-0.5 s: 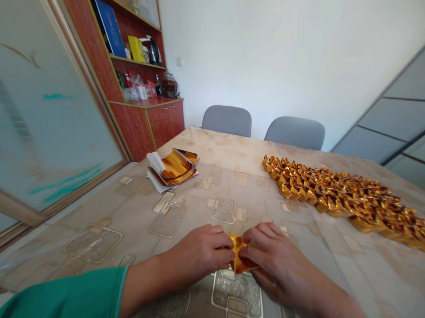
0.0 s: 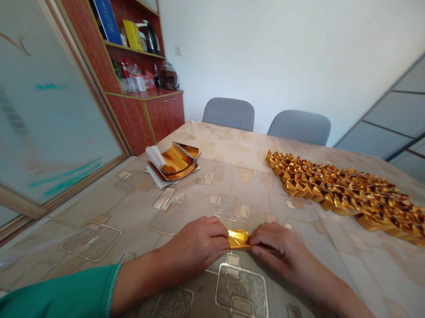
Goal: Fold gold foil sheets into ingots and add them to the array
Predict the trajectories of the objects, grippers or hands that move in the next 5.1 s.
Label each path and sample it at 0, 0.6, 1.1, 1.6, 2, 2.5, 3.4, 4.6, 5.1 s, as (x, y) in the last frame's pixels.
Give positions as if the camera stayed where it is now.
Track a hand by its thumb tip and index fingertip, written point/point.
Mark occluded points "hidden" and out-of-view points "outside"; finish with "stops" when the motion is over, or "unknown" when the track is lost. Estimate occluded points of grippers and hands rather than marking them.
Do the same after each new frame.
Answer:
folded gold foil sheet: (238, 239) (238, 237) (238, 239) (240, 240) (241, 239) (237, 238) (241, 238) (254, 217) (258, 218)
left hand: (233, 251)/(233, 252) (228, 253)/(239, 245) (229, 258)/(238, 250) (230, 257)/(238, 255) (224, 257)/(240, 252) (217, 265)/(238, 250) (235, 242)/(233, 240) (251, 214)/(243, 220) (251, 217)/(244, 222)
right hand: (251, 248)/(249, 256) (249, 235)/(250, 240) (246, 235)/(249, 236) (245, 236)/(247, 239) (242, 245)/(247, 241) (245, 243)/(248, 241) (248, 233)/(249, 241) (264, 222)/(257, 229) (272, 223)/(260, 224)

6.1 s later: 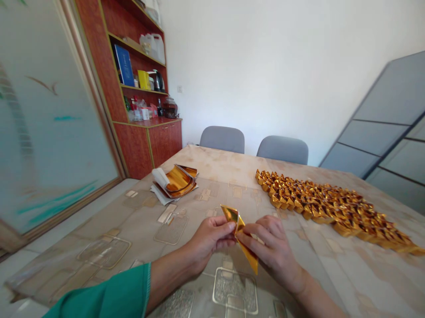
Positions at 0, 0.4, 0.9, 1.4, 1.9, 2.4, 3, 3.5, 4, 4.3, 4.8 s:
folded gold foil sheet: (239, 230) (234, 227) (235, 228) (237, 229) (236, 225) (234, 220) (231, 221) (234, 220) (235, 222) stops
left hand: (239, 226)/(239, 229) (235, 219)/(234, 224) (235, 220)/(233, 217) (237, 227)/(235, 220) (238, 230)/(235, 212) (240, 225)/(220, 196) (243, 230)/(238, 223) (239, 225)/(239, 224) (241, 229)/(241, 226) (241, 228)/(238, 225) (240, 229)/(238, 226)
right hand: (246, 241)/(236, 238) (246, 244)/(232, 240) (240, 240)/(234, 236) (244, 237)/(239, 237) (242, 238)/(238, 240) (240, 240)/(236, 239) (239, 230)/(241, 240) (246, 227)/(249, 237) (241, 232)/(245, 240) (239, 233)/(243, 239) (237, 232)/(247, 242)

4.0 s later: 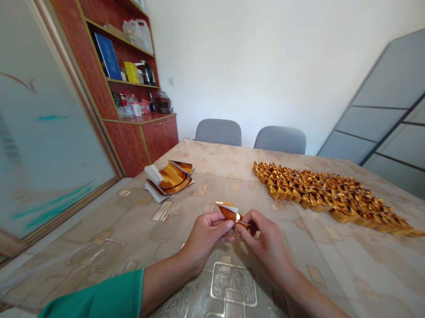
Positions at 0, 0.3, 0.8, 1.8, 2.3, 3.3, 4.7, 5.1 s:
left hand: (238, 222)/(238, 219) (238, 221)/(235, 218) (237, 222)/(235, 219) (234, 218)/(232, 214) (235, 218)/(233, 216) (233, 216)/(231, 215) (235, 218)/(228, 219) (234, 217)/(228, 218)
right hand: (238, 225)/(243, 233) (237, 226)/(241, 231) (234, 225)/(245, 234) (233, 227)/(239, 232) (236, 221)/(242, 234) (241, 220)/(239, 219) (233, 240)/(229, 243) (234, 228)/(240, 232)

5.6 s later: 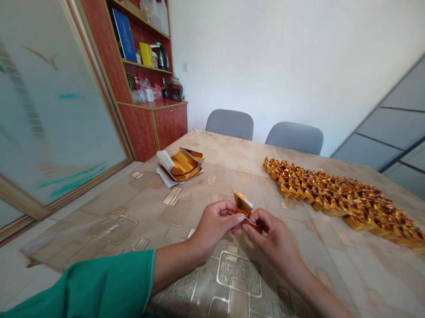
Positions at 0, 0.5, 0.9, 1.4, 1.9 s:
left hand: (249, 216)/(241, 216) (244, 211)/(238, 210) (243, 211)/(239, 209) (245, 212)/(239, 213) (246, 215)/(252, 215)
right hand: (245, 225)/(251, 232) (241, 223)/(243, 230) (240, 222)/(240, 228) (245, 218)/(244, 232) (254, 216)/(255, 225)

